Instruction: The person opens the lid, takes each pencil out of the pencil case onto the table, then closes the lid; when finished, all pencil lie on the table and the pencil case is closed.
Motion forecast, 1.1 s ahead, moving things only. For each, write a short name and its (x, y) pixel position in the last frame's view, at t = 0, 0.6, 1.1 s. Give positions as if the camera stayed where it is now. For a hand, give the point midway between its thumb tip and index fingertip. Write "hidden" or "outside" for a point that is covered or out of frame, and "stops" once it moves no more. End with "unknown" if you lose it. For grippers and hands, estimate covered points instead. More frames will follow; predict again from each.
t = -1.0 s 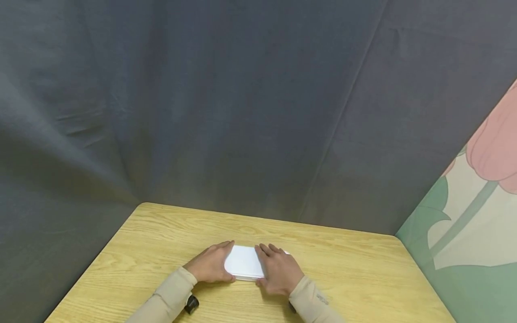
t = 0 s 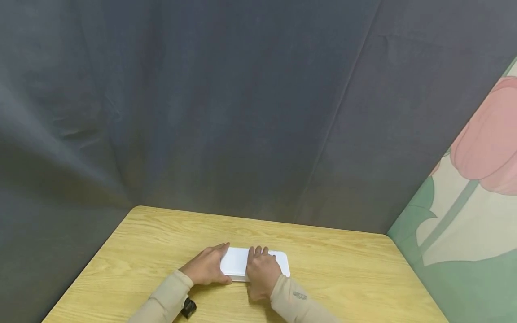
white hinged pencil case: (253, 265) (253, 264) (256, 254)
right hand: (259, 266) (261, 250) (266, 228)

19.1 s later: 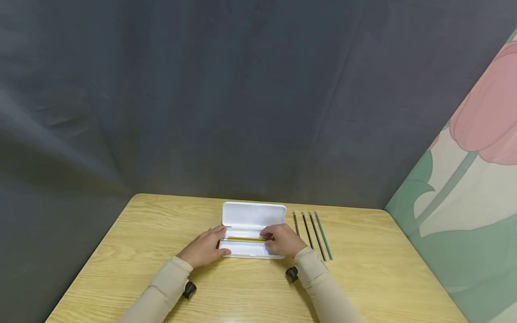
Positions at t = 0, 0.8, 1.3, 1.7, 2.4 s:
yellow pencil: (249, 239) (254, 236) (319, 205) (329, 230) hidden
right hand: (269, 239) (273, 238) (327, 213) (340, 232) (325, 222)

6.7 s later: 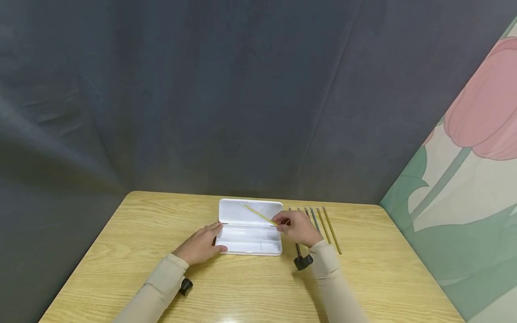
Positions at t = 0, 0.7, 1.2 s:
yellow pencil: (263, 217) (340, 223) (338, 229)
right hand: (280, 225) (349, 226) (349, 231)

